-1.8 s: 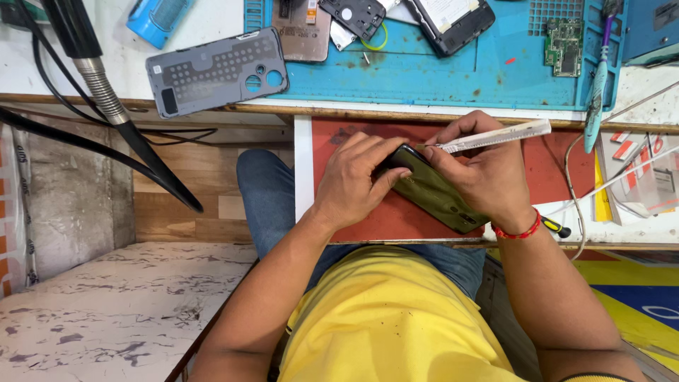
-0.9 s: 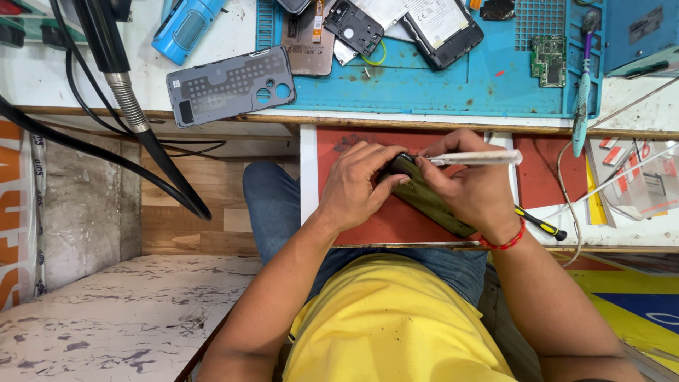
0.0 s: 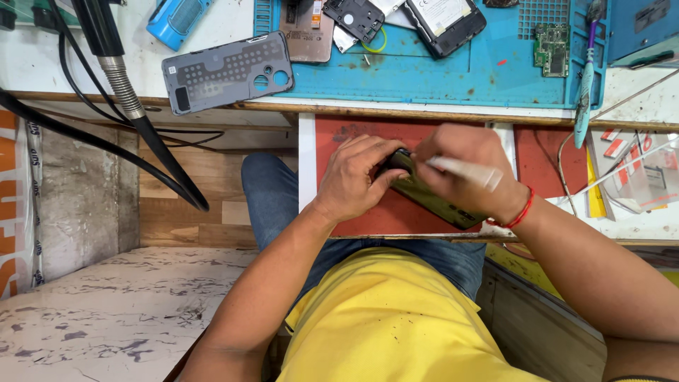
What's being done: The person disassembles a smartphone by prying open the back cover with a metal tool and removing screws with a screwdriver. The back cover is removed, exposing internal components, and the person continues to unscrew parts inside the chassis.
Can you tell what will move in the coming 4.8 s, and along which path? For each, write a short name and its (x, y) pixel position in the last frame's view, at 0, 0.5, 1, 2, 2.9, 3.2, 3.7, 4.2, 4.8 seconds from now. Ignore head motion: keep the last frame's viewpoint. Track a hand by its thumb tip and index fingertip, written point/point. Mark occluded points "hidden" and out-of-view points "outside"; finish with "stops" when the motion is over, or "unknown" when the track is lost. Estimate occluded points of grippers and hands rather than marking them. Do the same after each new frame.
black smartphone: (433, 194) (438, 196) (437, 196) (414, 163) (433, 177) (432, 179) (431, 178) (428, 176) (426, 173)
flat metal pry knife: (459, 169) (481, 137) (474, 152) (507, 170) (550, 206) (551, 193) (540, 197) (540, 202) (542, 187)
left hand: (405, 174)/(399, 145) (409, 179)/(404, 149) (409, 180)/(408, 150) (409, 145)/(411, 124) (458, 178)/(459, 159) (453, 176)/(448, 156) (445, 169)/(439, 150) stops
right hand: (416, 163)/(424, 159) (421, 153)/(434, 147) (418, 158)/(430, 155) (435, 144)/(448, 139) (477, 178)/(487, 172) (478, 173)/(490, 171) (471, 170)/(486, 168) (471, 165)/(486, 165) (466, 159)/(481, 155)

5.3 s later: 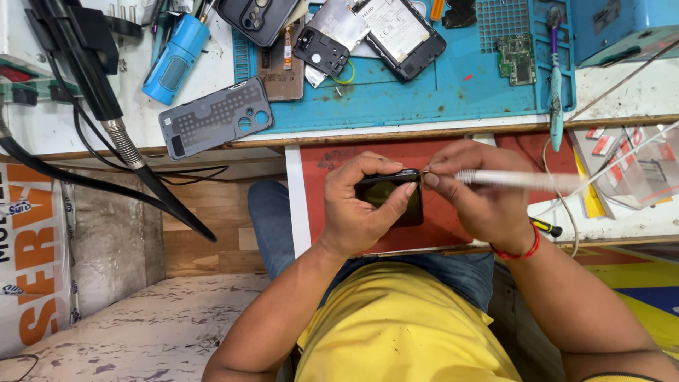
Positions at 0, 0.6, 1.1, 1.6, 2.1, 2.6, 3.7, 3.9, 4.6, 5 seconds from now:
black smartphone: (389, 194) (393, 201) (399, 198) (407, 202) (399, 197) (410, 206) (413, 216) stops
flat metal pry knife: (504, 178) (503, 149) (499, 146) (492, 147) (489, 147) (485, 147) (503, 185) (505, 187) (493, 175) (485, 158)
left hand: (410, 187)/(398, 171) (415, 195)/(401, 172) (413, 199)/(420, 180) (415, 194)/(407, 184) (411, 198)/(419, 188) (420, 208)/(414, 181) (419, 204)/(406, 175) (419, 206)/(406, 177) (414, 203)/(399, 173) (416, 208)/(405, 177)
right hand: (430, 180)/(439, 173) (440, 183)/(442, 174) (435, 180)/(435, 176) (435, 177)/(436, 173) (434, 177)/(434, 175) (434, 176)/(433, 176) (424, 192)/(430, 186) (425, 192)/(433, 185) (420, 190)/(423, 183) (427, 185)/(431, 175)

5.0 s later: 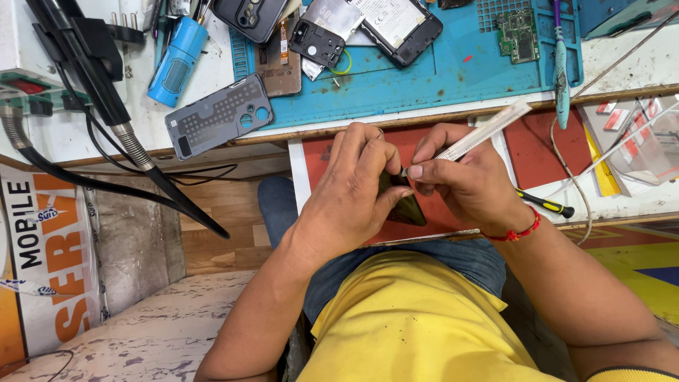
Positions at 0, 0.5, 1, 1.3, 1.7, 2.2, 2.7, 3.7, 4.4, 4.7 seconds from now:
black smartphone: (402, 202) (402, 201) (402, 202) (403, 203) (405, 203) (403, 198) (409, 195) (415, 183) (402, 182) (392, 189)
flat metal pry knife: (474, 138) (485, 177) (477, 149) (474, 150) (475, 151) (480, 146) (458, 145) (451, 131) stops
left hand: (407, 193)/(392, 163) (405, 192)/(391, 163) (409, 191)/(393, 167) (407, 193)/(391, 169) (406, 193)/(390, 169) (410, 189)/(392, 163) (417, 187)/(407, 160) (409, 178)/(413, 155) (368, 185)/(427, 155) (356, 206)/(423, 158)
right hand: (419, 170)/(423, 160) (412, 182)/(422, 177) (424, 170)/(429, 166) (421, 172)/(428, 168) (420, 171)/(426, 169) (433, 165)/(436, 159) (449, 186)/(470, 163) (413, 186)/(419, 173) (418, 182)/(442, 167) (399, 198)/(412, 181)

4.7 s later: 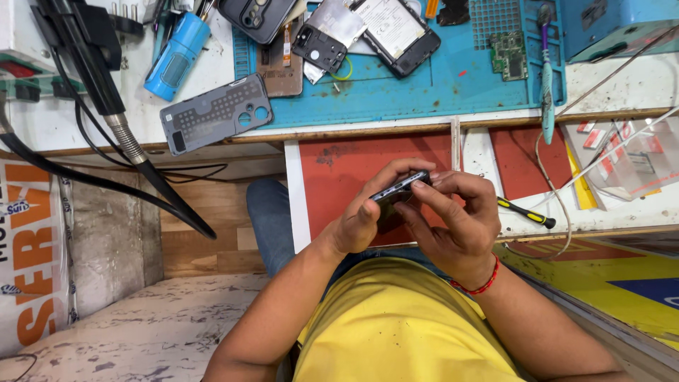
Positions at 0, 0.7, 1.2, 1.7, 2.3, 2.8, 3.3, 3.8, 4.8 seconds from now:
black smartphone: (398, 195) (402, 191) (415, 189) (428, 178) (445, 164) (435, 173) (436, 175) (396, 193) (388, 204)
left hand: (365, 209)/(427, 167) (376, 205)/(436, 162) (390, 207)/(444, 156) (402, 189)/(451, 154) (439, 156)/(465, 145) (431, 148)/(464, 142) (436, 161)/(462, 145) (415, 143)/(429, 178) (407, 178)/(410, 204)
right hand: (403, 204)/(418, 187) (406, 207)/(413, 190) (407, 209)/(416, 195) (410, 203)/(423, 205) (444, 184)/(450, 182) (447, 190)/(457, 194) (457, 197)/(464, 194) (409, 184)/(415, 161) (412, 200)/(450, 159)

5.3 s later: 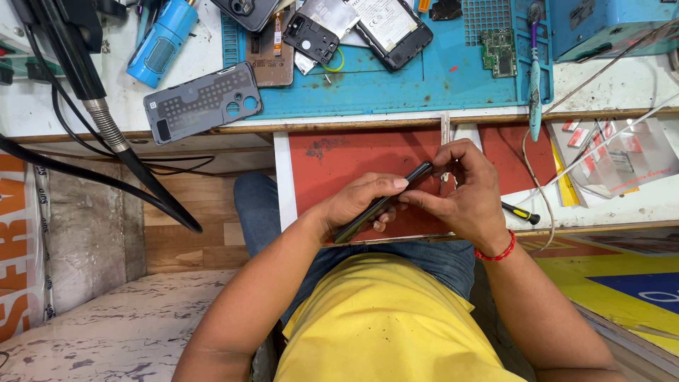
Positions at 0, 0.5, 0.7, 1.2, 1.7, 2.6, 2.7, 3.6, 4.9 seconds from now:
black smartphone: (383, 202) (383, 203) (385, 206) (385, 208) (383, 208) (386, 206) (386, 207) (388, 207) (396, 206)
left hand: (402, 179)/(406, 200) (402, 178)/(408, 200) (407, 182)/(408, 205) (404, 180)/(416, 196) (403, 172)/(415, 184) (411, 175)/(417, 180) (412, 174)/(421, 182) (414, 171)/(421, 190) (423, 173)/(424, 189)
right hand: (407, 196)/(437, 162) (406, 194)/(433, 165) (408, 197)/(435, 169) (409, 200)/(417, 178) (398, 205)/(409, 185) (400, 208)/(402, 201) (402, 211)/(403, 202) (390, 220)/(388, 214) (385, 231)/(390, 229)

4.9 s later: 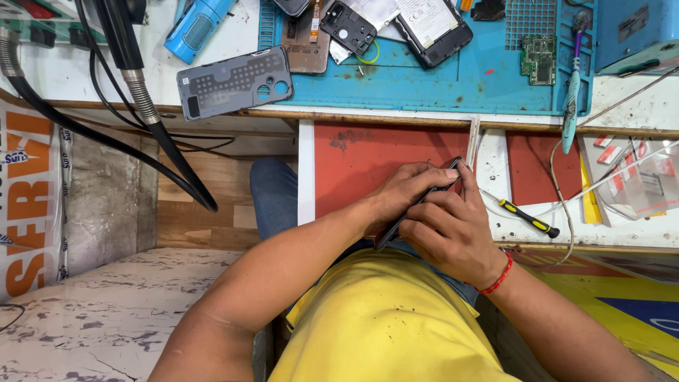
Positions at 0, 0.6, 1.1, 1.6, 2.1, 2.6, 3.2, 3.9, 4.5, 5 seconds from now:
black smartphone: (416, 205) (416, 195) (411, 195) (448, 175) (440, 161) (445, 165) (440, 155) (434, 166) (407, 182) (408, 182)
left hand: (448, 174)/(445, 190) (443, 156)/(444, 183) (442, 151)/(443, 182) (401, 211)/(438, 148) (417, 183)/(463, 141) (426, 190)/(471, 146) (402, 175)/(459, 133) (413, 168)/(468, 137) (404, 125)/(443, 149) (414, 135)/(438, 161)
right hand: (402, 228)/(408, 227) (408, 234)/(397, 231) (397, 242)/(384, 241) (457, 182)/(475, 168) (431, 186)/(454, 158) (435, 187)/(457, 175) (413, 188)/(444, 159) (432, 186)/(453, 186) (429, 179)/(429, 133) (426, 178)/(452, 129)

